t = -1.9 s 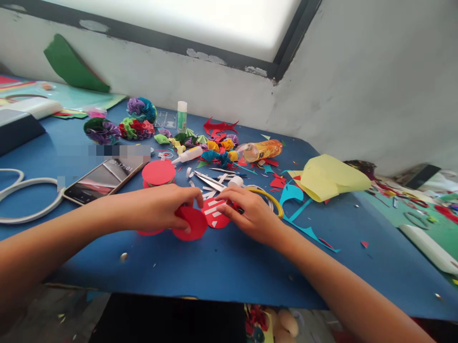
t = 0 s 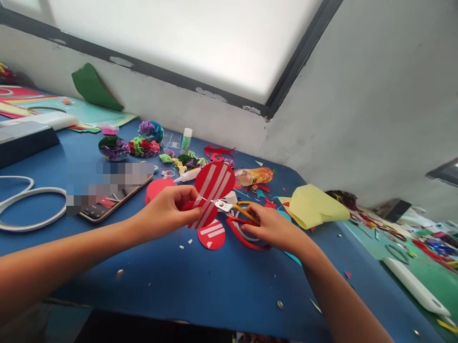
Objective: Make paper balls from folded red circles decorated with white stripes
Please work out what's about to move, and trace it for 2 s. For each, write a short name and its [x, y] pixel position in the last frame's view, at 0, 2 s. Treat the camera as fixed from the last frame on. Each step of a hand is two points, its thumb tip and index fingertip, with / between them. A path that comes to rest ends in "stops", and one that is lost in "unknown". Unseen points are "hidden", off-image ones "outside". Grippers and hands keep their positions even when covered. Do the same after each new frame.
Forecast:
joined pair of red paper circles with white stripes: [208, 195] [200, 161]
scissors with red and yellow handles: [233, 211] [238, 226]
left hand: [202, 212]/[196, 212] [194, 185]/[195, 186]
right hand: [243, 225]/[246, 222] [229, 246]/[224, 227]

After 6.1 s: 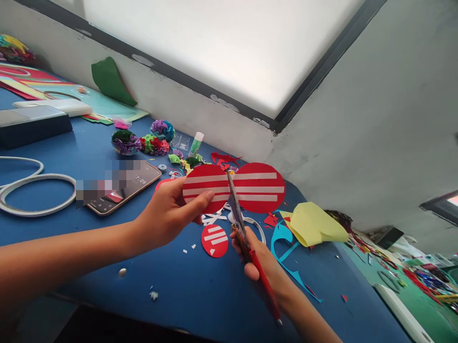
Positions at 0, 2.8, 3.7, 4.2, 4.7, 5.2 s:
joined pair of red paper circles with white stripes: [233, 188] [226, 187] [221, 188] [218, 188] [218, 189] [230, 179]
scissors with red and yellow handles: [245, 240] hidden [243, 243] [237, 246] [235, 245] [247, 237]
left hand: [213, 195]/[214, 199] [212, 192]/[214, 190] [225, 217]/[218, 212] [220, 203]/[217, 206] [216, 204]/[212, 209] [223, 215]/[214, 218]

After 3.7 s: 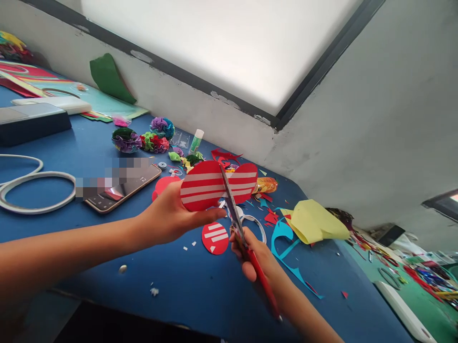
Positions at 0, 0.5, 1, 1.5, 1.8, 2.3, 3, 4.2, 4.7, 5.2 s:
joined pair of red paper circles with white stripes: [221, 185] [219, 185] [218, 186] [231, 176] [225, 178] [223, 176] [235, 177] [240, 177] stops
scissors with red and yellow handles: [243, 240] [238, 243] [236, 243] [248, 234] [247, 230] stops
left hand: [225, 214]/[218, 209] [220, 200]/[218, 204] [216, 202]/[213, 206] [223, 213]/[215, 215] [226, 226]/[216, 224] [224, 219]/[215, 220] [214, 191]/[209, 195] [213, 184]/[201, 188] [213, 183]/[203, 182] [215, 185]/[208, 181]
right hand: [227, 253]/[231, 243] [230, 256]/[230, 244] [233, 259]/[230, 246] [239, 250]/[238, 237] [239, 244]/[240, 233] [240, 240]/[243, 230] [246, 244]/[246, 232] [245, 242]/[248, 231] [248, 243]/[249, 232] [244, 241]/[249, 232]

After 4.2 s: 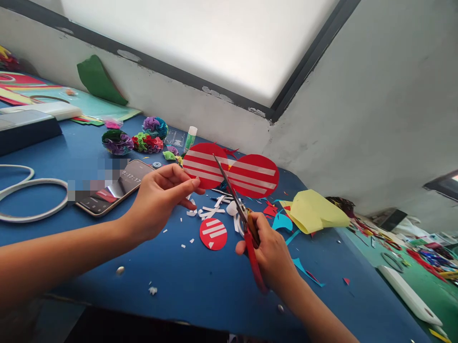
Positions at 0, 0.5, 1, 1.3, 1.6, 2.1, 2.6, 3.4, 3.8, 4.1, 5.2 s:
joined pair of red paper circles with white stripes: [229, 171] [231, 172] [230, 172] [231, 172] [231, 171] [229, 174] [219, 173] [202, 169] [195, 173] [208, 197] [214, 173]
scissors with red and yellow handles: [245, 224] [247, 224] [245, 224] [245, 224] [246, 222] [244, 223] [243, 222] [236, 223] [245, 211] [253, 214] [276, 211]
left hand: [202, 180]/[190, 186] [202, 179]/[193, 179] [205, 182]/[198, 178] [204, 179]/[199, 179] [205, 180]/[201, 180] [207, 185]/[186, 181] [207, 181]/[205, 179] [200, 169]/[197, 168] [200, 178]/[193, 162] [215, 200]/[214, 193] [207, 183]/[207, 180]
right hand: [241, 237]/[244, 226] [244, 238]/[245, 226] [241, 235]/[245, 226] [242, 236]/[245, 226] [242, 234]/[245, 225] [238, 232]/[247, 226] [238, 232]/[245, 225] [233, 239]/[237, 226] [238, 226]/[242, 221] [240, 230]/[243, 223] [271, 228]/[255, 218]

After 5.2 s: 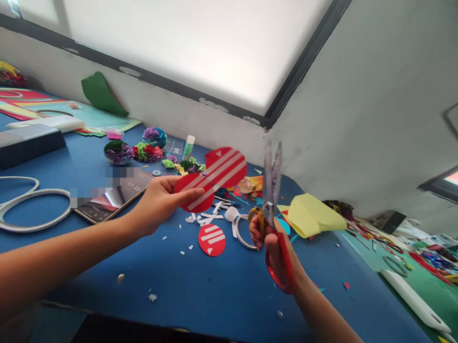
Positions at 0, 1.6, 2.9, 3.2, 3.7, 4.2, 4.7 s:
joined pair of red paper circles with white stripes: [210, 181] [211, 189] [209, 188] [213, 192] [210, 194] [208, 196] [206, 195]
scissors with red and yellow handles: [270, 215] hidden [243, 237] [244, 238] [243, 240] stops
left hand: [204, 190]/[204, 187] [206, 206]/[196, 218] [204, 197]/[205, 197] [206, 203]/[206, 204] [202, 205]/[200, 204] [197, 205]/[195, 204] [195, 205]/[193, 203]

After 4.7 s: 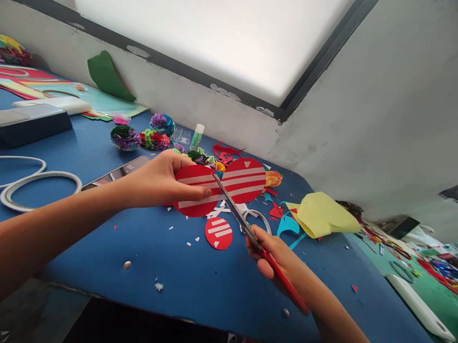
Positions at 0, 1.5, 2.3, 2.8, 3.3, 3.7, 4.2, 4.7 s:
joined pair of red paper circles with white stripes: [220, 186] [202, 163] [205, 168] [197, 178] [206, 190] [217, 219] [214, 220] [216, 216]
scissors with red and yellow handles: [250, 234] [252, 227] [252, 230] [249, 234] [261, 223] [253, 221] [254, 220] [248, 223]
left hand: [208, 196]/[205, 193] [210, 179]/[204, 177] [214, 184]/[212, 177] [221, 189]/[214, 183] [227, 209]/[222, 203] [233, 235]/[233, 232] [230, 230]/[229, 228] [232, 229]/[228, 228]
right hand: [244, 253]/[251, 253] [246, 235]/[247, 235] [242, 241]/[251, 239] [242, 244]/[248, 241] [251, 234]/[250, 230] [231, 241]/[240, 232] [229, 237]/[240, 232] [228, 237]/[238, 231]

